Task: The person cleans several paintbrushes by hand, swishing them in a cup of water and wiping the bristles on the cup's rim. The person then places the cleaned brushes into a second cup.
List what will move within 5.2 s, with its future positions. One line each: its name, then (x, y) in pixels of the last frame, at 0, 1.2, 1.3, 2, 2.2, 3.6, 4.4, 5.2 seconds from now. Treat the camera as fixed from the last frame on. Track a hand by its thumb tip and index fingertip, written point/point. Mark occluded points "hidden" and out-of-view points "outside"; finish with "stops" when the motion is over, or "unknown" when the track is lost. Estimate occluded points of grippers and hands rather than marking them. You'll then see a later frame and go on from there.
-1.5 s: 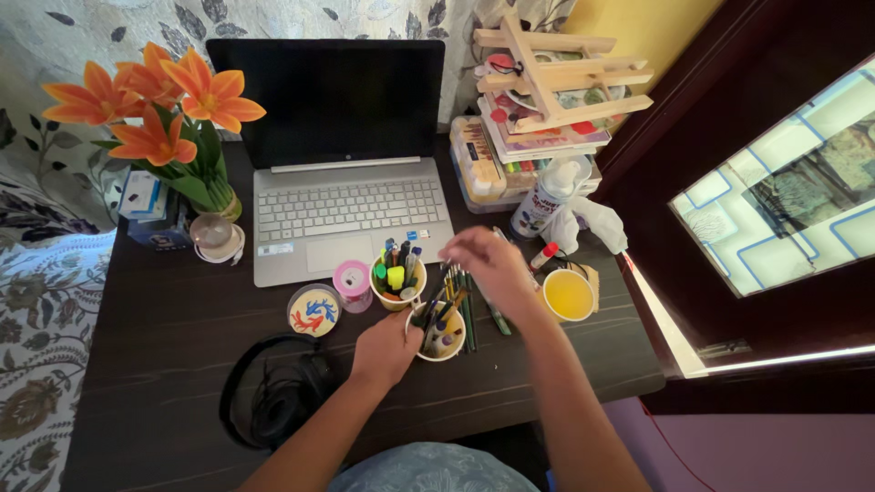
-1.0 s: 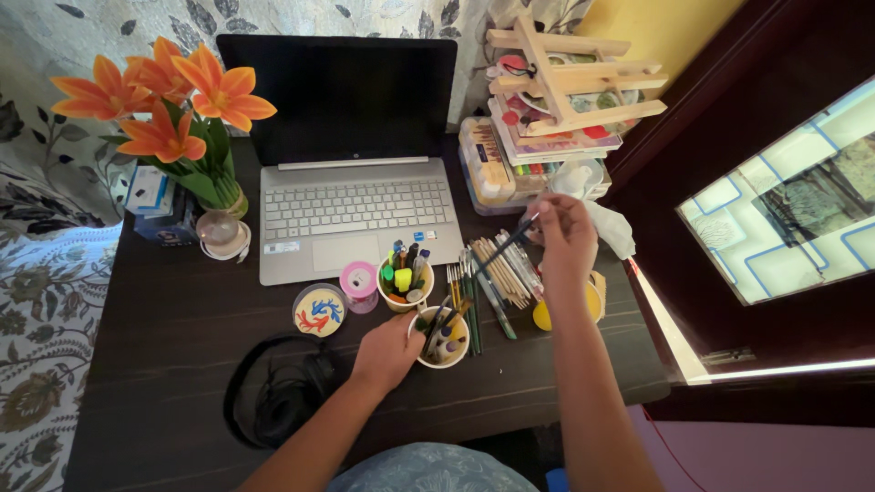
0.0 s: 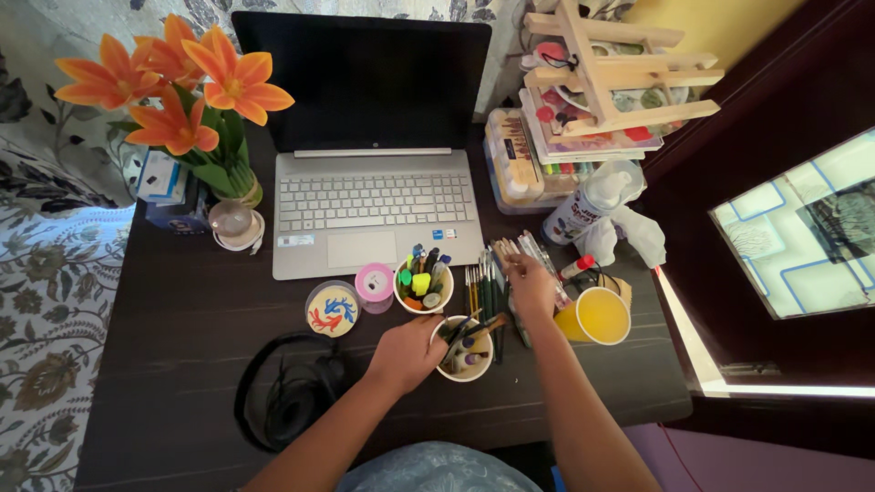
long dark paintbrush: (503, 307) (508, 345) (508, 344) (497, 307) stops
thin blue paintbrush: hidden hidden hidden hidden hidden (519, 251) (499, 285) (497, 287)
right hand: (509, 267)/(509, 257) (500, 314)/(511, 303) (499, 316)/(512, 303) (503, 302)/(509, 291) (499, 308)/(503, 301) (533, 231)/(527, 220) (498, 270)/(500, 264) (498, 268)/(495, 258)

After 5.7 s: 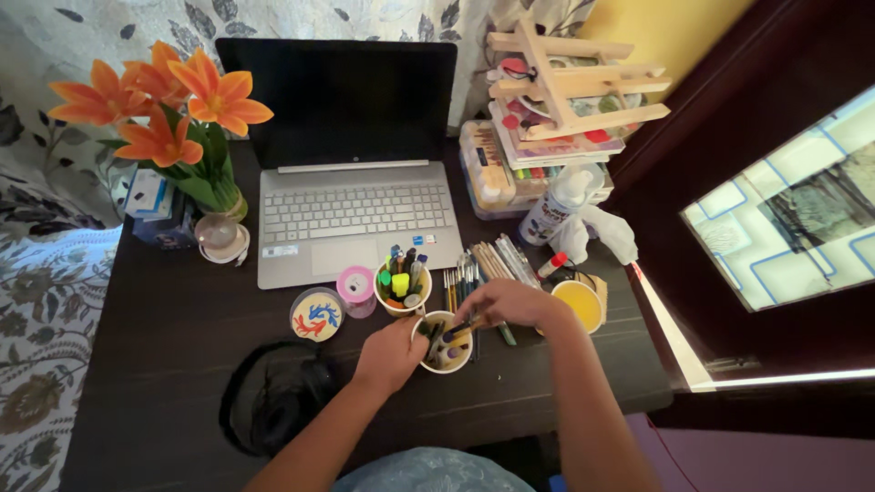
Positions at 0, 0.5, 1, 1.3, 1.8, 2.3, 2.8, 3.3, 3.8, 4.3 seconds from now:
long dark paintbrush: (461, 328) (455, 312) (508, 250) (503, 282) (493, 306) (492, 310) (491, 337) stops
orange-handled paintbrush: (466, 329) (466, 329) (466, 329) (466, 329) (466, 329) (466, 329) (466, 329) (462, 336) (462, 337) (485, 274)
right hand: (492, 324)/(464, 323) (469, 305)/(460, 298) (523, 226)/(517, 221) (505, 255)/(507, 249) (491, 279)/(495, 274) (488, 280)/(493, 274) (489, 286)/(482, 277) (476, 338)/(465, 325) (470, 344)/(459, 334) (488, 257)/(488, 251)

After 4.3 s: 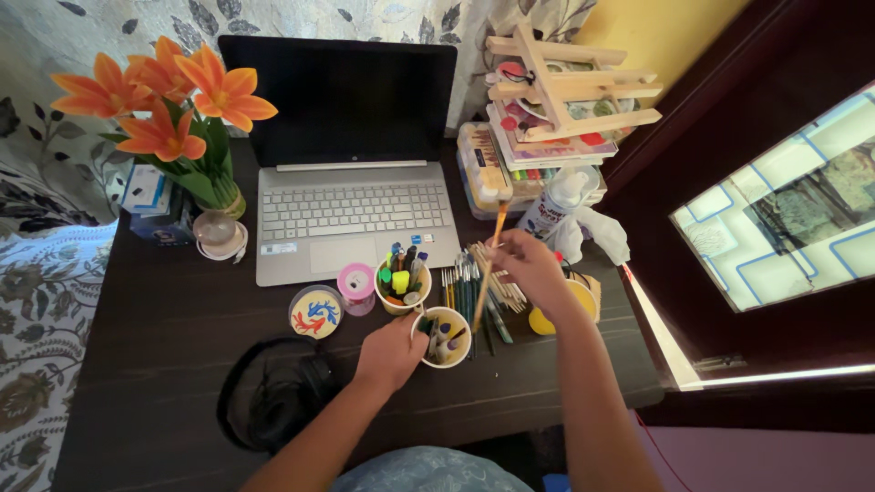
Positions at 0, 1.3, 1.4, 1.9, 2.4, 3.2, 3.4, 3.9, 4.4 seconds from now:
orange-handled paintbrush: (488, 268) (465, 277) stops
short thin paintbrush: hidden hidden hidden hidden hidden (449, 323) (447, 323) (457, 333) (476, 276)
right hand: (490, 252)/(490, 246) (474, 291)/(479, 274) (476, 287)/(480, 270) (450, 311)/(460, 305) (461, 339)/(456, 330) (455, 346)/(464, 330) (453, 348)/(462, 333) (474, 317)/(473, 321) (492, 269)/(495, 263)

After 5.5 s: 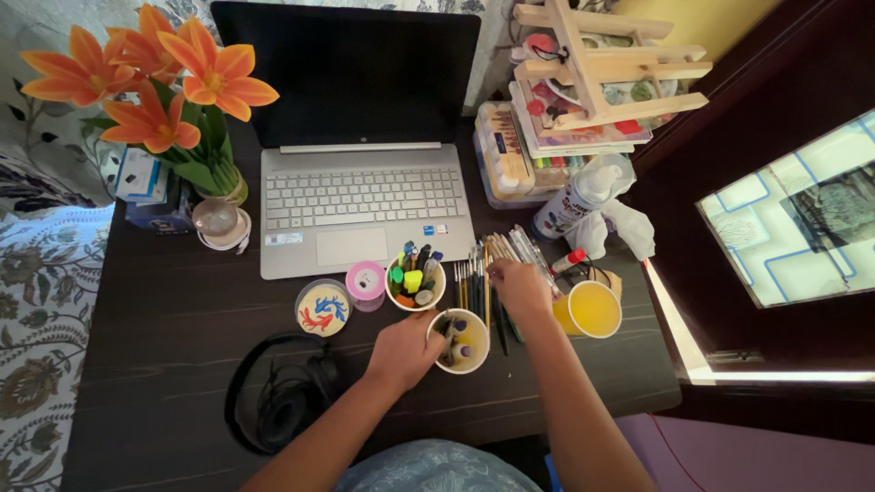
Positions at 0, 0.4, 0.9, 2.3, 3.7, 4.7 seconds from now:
small yellow glue bottle: (444, 329) (444, 329) (448, 328) (459, 325) (454, 294) (444, 297)
right hand: (490, 278)/(489, 269) (467, 308)/(457, 292) (451, 322)/(448, 310) (473, 292)/(468, 287) (463, 261)/(467, 256) (469, 264)/(470, 256)

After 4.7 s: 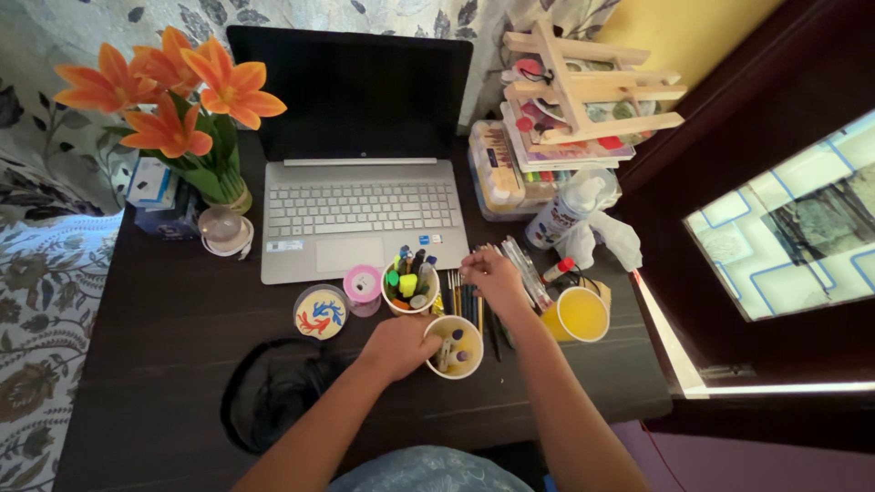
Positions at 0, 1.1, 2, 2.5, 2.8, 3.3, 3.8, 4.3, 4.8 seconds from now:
white bottle with blue cap: (455, 338) (461, 341) (469, 307) (475, 277) (459, 276) (449, 276) stops
right hand: (464, 271)/(465, 264) (470, 338)/(465, 335) (487, 284)/(486, 276) (490, 264)/(490, 256) (470, 269)/(472, 260) (454, 265)/(457, 261) (448, 266)/(453, 261) (458, 290)/(460, 279) (463, 357)/(461, 347)

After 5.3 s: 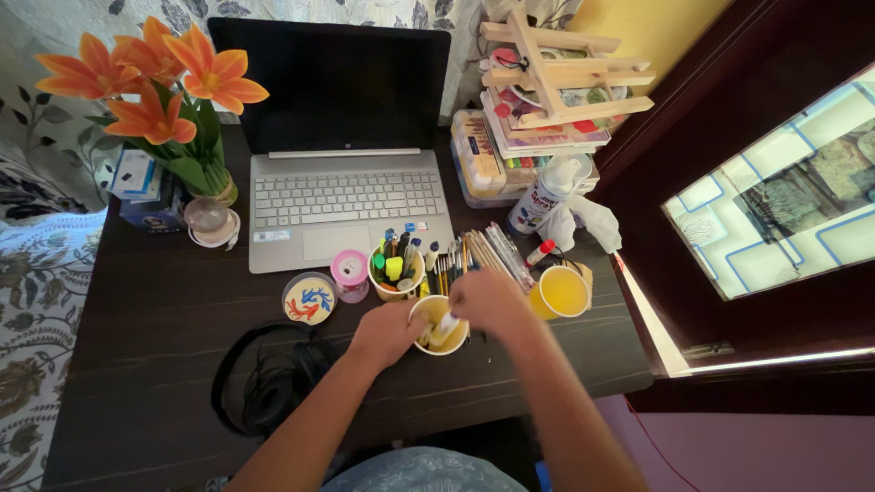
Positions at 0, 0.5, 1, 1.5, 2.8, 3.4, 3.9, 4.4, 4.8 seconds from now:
paper cup with yellow inside: (439, 325) (439, 336) (437, 337) (438, 337) (437, 329) (430, 332) (438, 331) (440, 340) (439, 344)
white bottle with purple cap: (446, 325) (449, 272) (438, 276) stops
small white tube: (428, 339) (428, 339) (428, 339) (428, 339) (428, 339) (425, 340) (443, 314) (441, 291) (433, 288)
left hand: (423, 315)/(419, 312) (423, 329)/(422, 322) (421, 330)/(419, 324) (420, 328)/(417, 324) (420, 322)/(423, 312) (419, 316)/(419, 319) (421, 323)/(425, 317) (423, 334)/(422, 330) (425, 336)/(421, 330)
right hand: (454, 311)/(453, 308) (459, 267)/(464, 258) (447, 271)/(452, 266) (440, 271)/(449, 264) (442, 311)/(436, 306) (432, 338)/(428, 330) (450, 301)/(448, 293) (453, 284)/(456, 277) (445, 283)/(449, 279)

